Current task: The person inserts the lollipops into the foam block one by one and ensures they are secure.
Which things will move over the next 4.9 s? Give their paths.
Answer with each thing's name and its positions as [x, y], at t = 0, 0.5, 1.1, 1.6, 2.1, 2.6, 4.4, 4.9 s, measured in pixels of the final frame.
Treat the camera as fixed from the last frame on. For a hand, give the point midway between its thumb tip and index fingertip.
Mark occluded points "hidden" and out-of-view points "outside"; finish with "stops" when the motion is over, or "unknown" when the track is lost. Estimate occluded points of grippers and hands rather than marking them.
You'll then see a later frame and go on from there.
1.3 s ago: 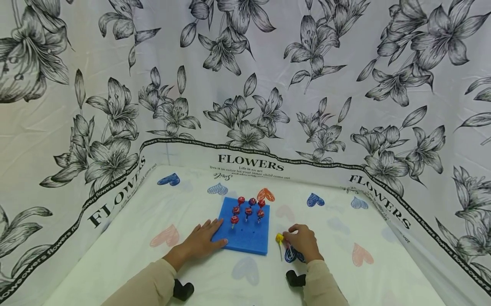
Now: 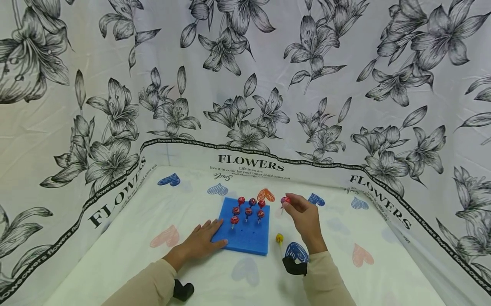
pink lollipop: [285, 201] [277, 197] [256, 203] [248, 215] [246, 219] stops
right hand: [279, 200] [272, 195] [251, 202] [242, 213] [239, 217] [237, 221] [276, 218] [274, 227]

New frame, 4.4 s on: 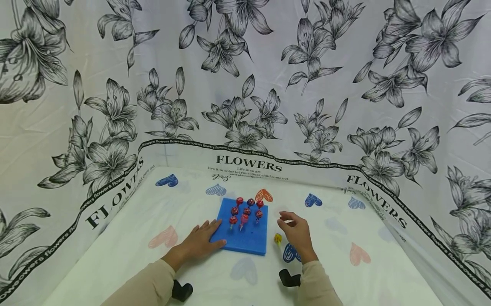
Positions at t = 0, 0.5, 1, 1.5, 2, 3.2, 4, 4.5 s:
yellow lollipop: [278, 240] [278, 240] [276, 238] [277, 232] [279, 216] [260, 213] [255, 222] hidden
right hand: [274, 218] [272, 227] [271, 233] [271, 228] [273, 214] [258, 211] [251, 221] unknown

